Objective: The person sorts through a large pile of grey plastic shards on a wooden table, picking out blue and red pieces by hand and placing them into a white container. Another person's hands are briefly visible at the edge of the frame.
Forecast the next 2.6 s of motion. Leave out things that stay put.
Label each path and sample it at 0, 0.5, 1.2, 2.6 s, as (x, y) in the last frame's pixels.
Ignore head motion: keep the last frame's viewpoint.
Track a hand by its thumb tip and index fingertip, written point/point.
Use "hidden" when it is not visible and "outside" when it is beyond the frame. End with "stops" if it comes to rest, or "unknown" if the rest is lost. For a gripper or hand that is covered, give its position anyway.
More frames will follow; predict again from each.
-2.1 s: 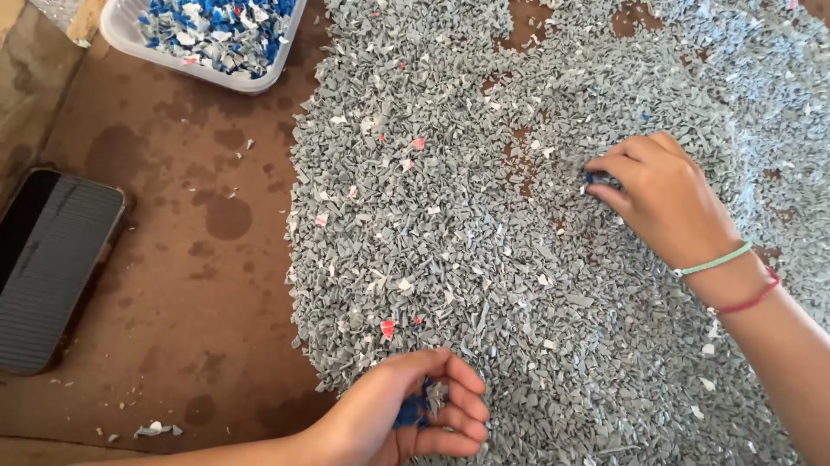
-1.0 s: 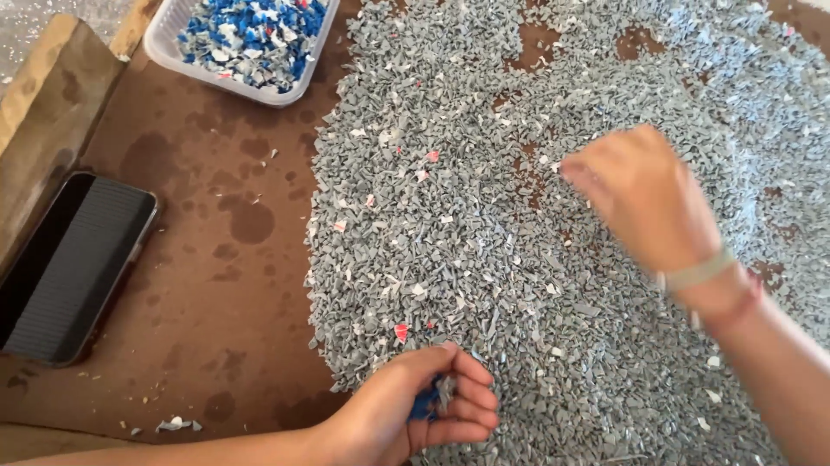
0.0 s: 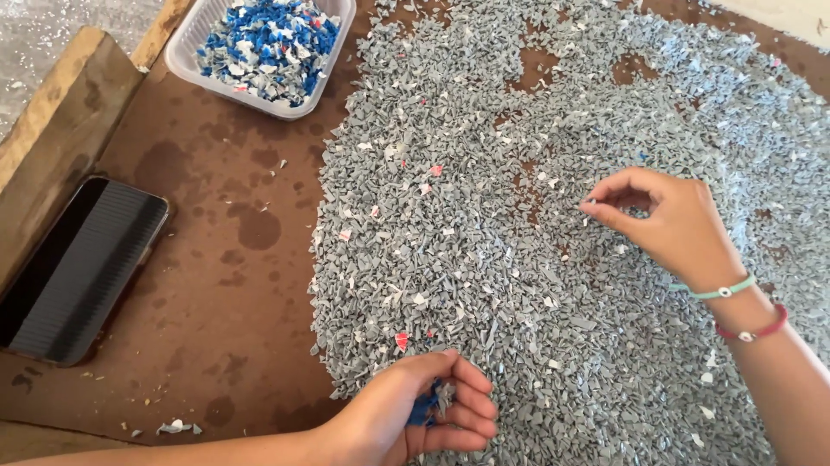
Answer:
handful of blue and white plastic shards: (431, 403) (430, 403) (431, 399) (394, 350)
left hand: (452, 349)/(486, 390) (453, 347)/(487, 390) (453, 347)/(485, 387) (409, 307)/(420, 319)
right hand: (584, 209)/(590, 205) (587, 220)/(573, 217) (583, 289)/(550, 270) (438, 419)/(475, 405)

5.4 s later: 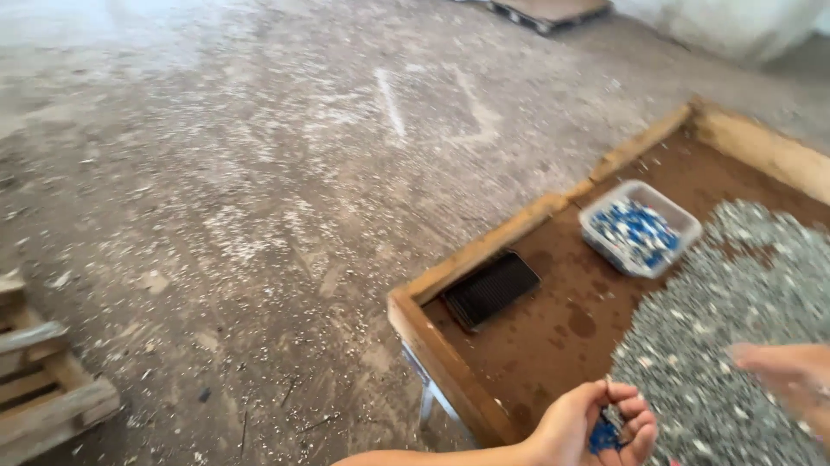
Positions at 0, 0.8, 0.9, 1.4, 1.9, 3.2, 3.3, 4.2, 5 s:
handful of blue and white plastic shards: (606, 431) (575, 464) (567, 452) (560, 447) (572, 457) (579, 460) (577, 457) (582, 458) (583, 460)
left hand: (608, 386)/(628, 392) (590, 419)/(606, 428) (579, 408)/(596, 417) (570, 402)/(587, 410) (581, 412)/(596, 420) (588, 415)/(615, 428) (586, 410)/(611, 423) stops

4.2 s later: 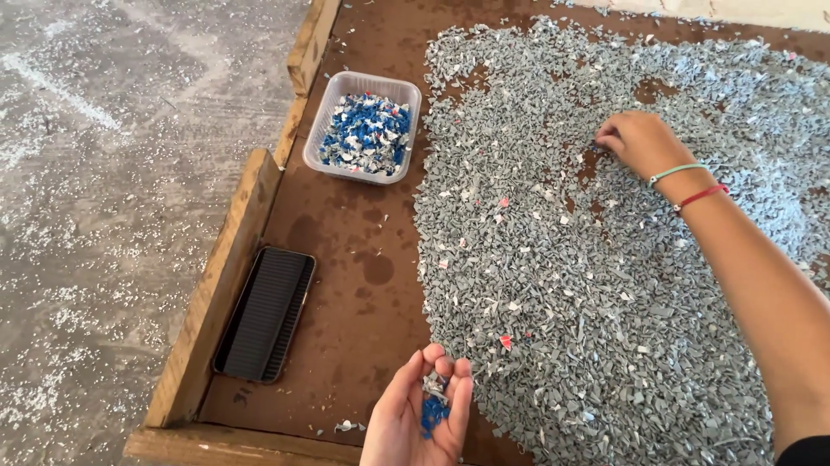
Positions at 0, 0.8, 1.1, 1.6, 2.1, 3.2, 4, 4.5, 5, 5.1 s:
handful of blue and white plastic shards: (434, 404) (436, 406) (452, 409) (496, 385) hidden hidden hidden hidden hidden hidden
left hand: (420, 353)/(438, 354) (421, 354)/(435, 357) (438, 354)/(452, 360) (477, 337)/(512, 310) (432, 301)/(434, 320) (355, 106)/(364, 52) (677, 106)/(693, 108) (618, 118)/(615, 83) (562, 101)/(557, 79) (565, 89)/(575, 79)
right hand: (596, 141)/(599, 146) (604, 135)/(615, 146) (610, 135)/(618, 140) (532, 339)/(508, 333) (596, 366)/(593, 349) (646, 349)/(645, 336) (627, 378)/(600, 340) (625, 386)/(594, 358) (619, 402)/(594, 370) (617, 402)/(594, 371)

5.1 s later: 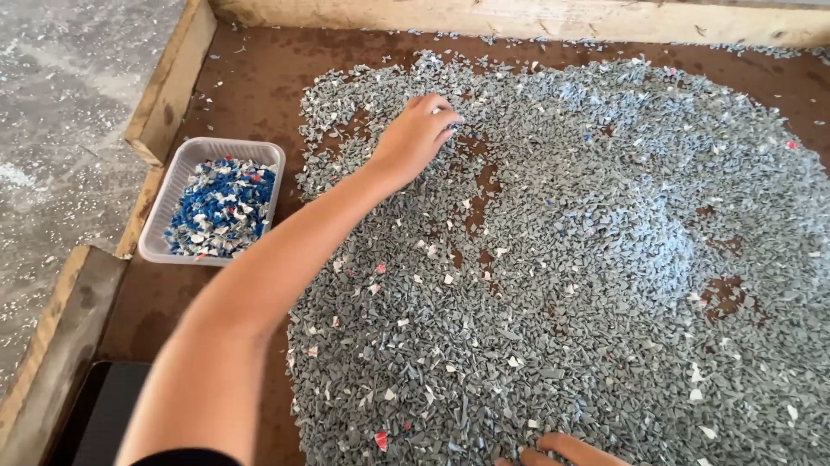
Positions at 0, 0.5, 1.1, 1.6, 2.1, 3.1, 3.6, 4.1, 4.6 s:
left hand: (448, 131)/(457, 119) (469, 134)/(462, 137) (467, 127)/(461, 141) (458, 123)/(457, 145) (470, 133)/(467, 135) (448, 120)/(457, 134) (452, 120)/(459, 134) (441, 127)/(439, 128) (216, 184)/(222, 178)
right hand: outside/(493, 450) outside/(504, 451) outside/(503, 455) outside/(494, 453) outside/(497, 453) outside/(505, 452) outside/(505, 452) (539, 434)/(519, 411) (545, 428)/(516, 400)

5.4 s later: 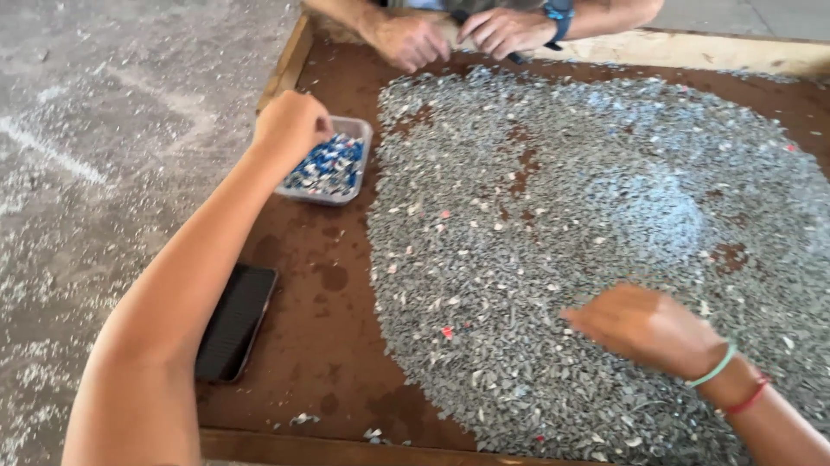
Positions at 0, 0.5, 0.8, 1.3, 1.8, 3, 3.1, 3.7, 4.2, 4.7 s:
left hand: (328, 132)/(331, 136) (492, 223)/(483, 229) (608, 311)/(584, 328) (580, 277)/(569, 286) (598, 286)/(607, 290) (338, 177)/(350, 168) (340, 176)/(351, 164) (614, 264)/(609, 248) (639, 268)/(634, 274) (634, 268)/(627, 278)
right hand: (582, 329)/(567, 318) (682, 178)/(665, 186) (616, 120)/(614, 118) (625, 112)/(625, 115) (591, 276)/(600, 263) (666, 156)/(652, 126) (682, 160)/(673, 128) (693, 191)/(673, 158) (724, 189)/(709, 178) (668, 156)/(665, 152)

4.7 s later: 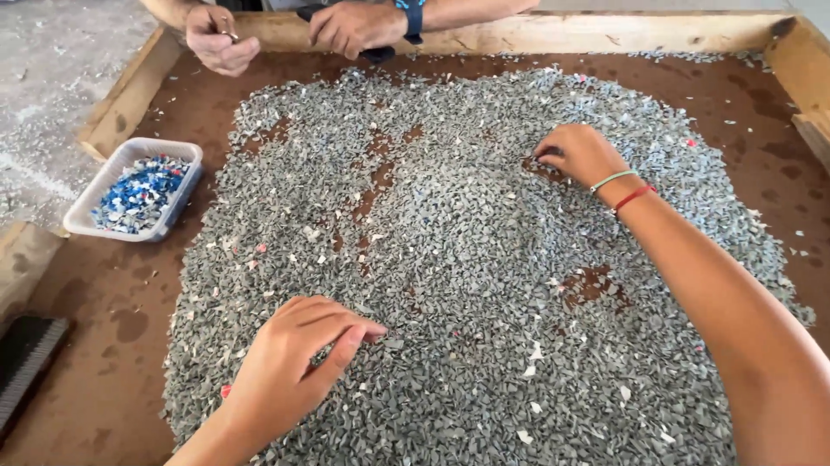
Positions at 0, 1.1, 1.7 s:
left hand: (359, 330)/(382, 333) (441, 365)/(459, 382) (589, 321)/(607, 296)
right hand: (538, 162)/(536, 157) (624, 147)/(643, 163) (616, 320)/(611, 322)

